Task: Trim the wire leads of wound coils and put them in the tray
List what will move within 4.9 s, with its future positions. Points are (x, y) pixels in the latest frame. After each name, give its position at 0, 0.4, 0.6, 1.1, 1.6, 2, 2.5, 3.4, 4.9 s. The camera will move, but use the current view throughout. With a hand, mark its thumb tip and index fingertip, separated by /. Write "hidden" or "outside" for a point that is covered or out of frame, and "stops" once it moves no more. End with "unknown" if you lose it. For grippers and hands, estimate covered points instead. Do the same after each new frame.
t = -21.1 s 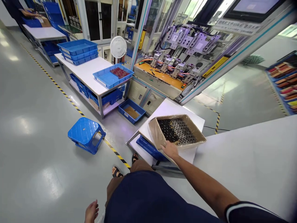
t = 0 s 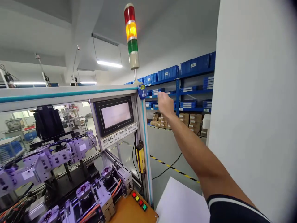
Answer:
black-handled wire cutters: hidden outside outside outside outside outside outside outside (65, 197)
right hand: (156, 88)/(152, 93) outside outside outside outside outside outside outside (59, 206)/(60, 208)

